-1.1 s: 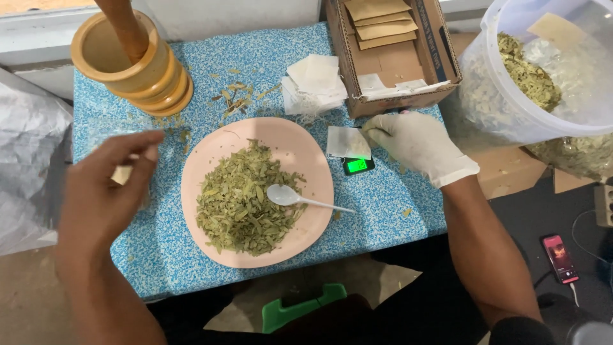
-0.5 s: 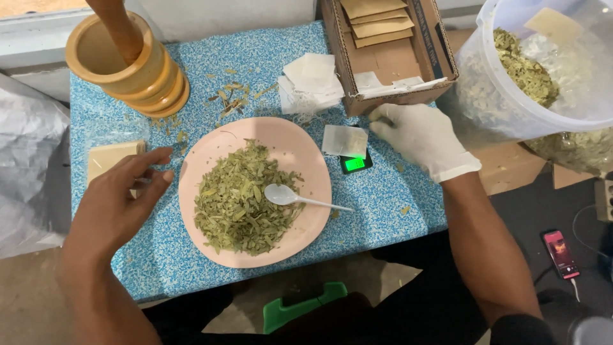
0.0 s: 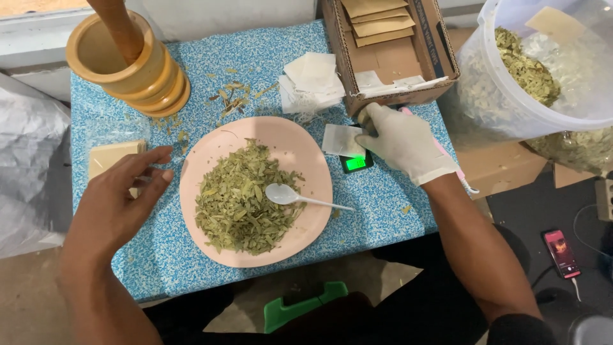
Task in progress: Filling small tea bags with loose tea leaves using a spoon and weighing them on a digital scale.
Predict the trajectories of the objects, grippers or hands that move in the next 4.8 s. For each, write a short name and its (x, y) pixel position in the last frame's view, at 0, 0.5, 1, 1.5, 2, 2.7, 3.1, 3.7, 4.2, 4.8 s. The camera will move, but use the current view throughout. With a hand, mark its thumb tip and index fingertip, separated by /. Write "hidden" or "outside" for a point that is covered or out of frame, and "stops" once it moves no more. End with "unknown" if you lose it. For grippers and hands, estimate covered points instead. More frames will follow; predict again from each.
small filled white tea bag: (344, 141) (369, 94) (346, 138) stops
left hand: (170, 175)/(172, 154) (163, 173)/(169, 153) (162, 173)/(167, 154) (163, 173)/(168, 154) (162, 173)/(167, 153) (163, 173)/(168, 154) (162, 173)/(166, 153) (156, 173)/(160, 151) stops
right hand: (358, 138)/(369, 125) (391, 101)/(391, 92) (366, 133)/(369, 124) (374, 127)/(366, 125) (371, 135)/(351, 138) (346, 150)/(352, 153) (358, 139)/(356, 145) (367, 131)/(353, 124) (359, 127)/(351, 126) (354, 131)/(348, 124)

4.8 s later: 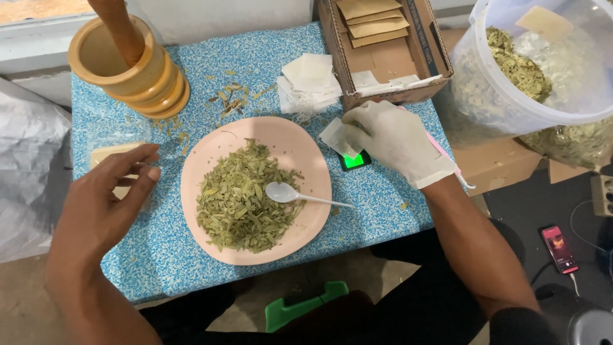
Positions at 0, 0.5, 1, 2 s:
small filled white tea bag: (341, 138) (330, 136) (327, 137) (299, 168)
left hand: (155, 173)/(159, 152) (142, 176)/(146, 154) (134, 179)/(141, 156) (254, 180)/(255, 157)
right hand: (352, 129)/(346, 123) (331, 131)/(353, 139) (335, 130)/(347, 135) (306, 154)/(303, 144)

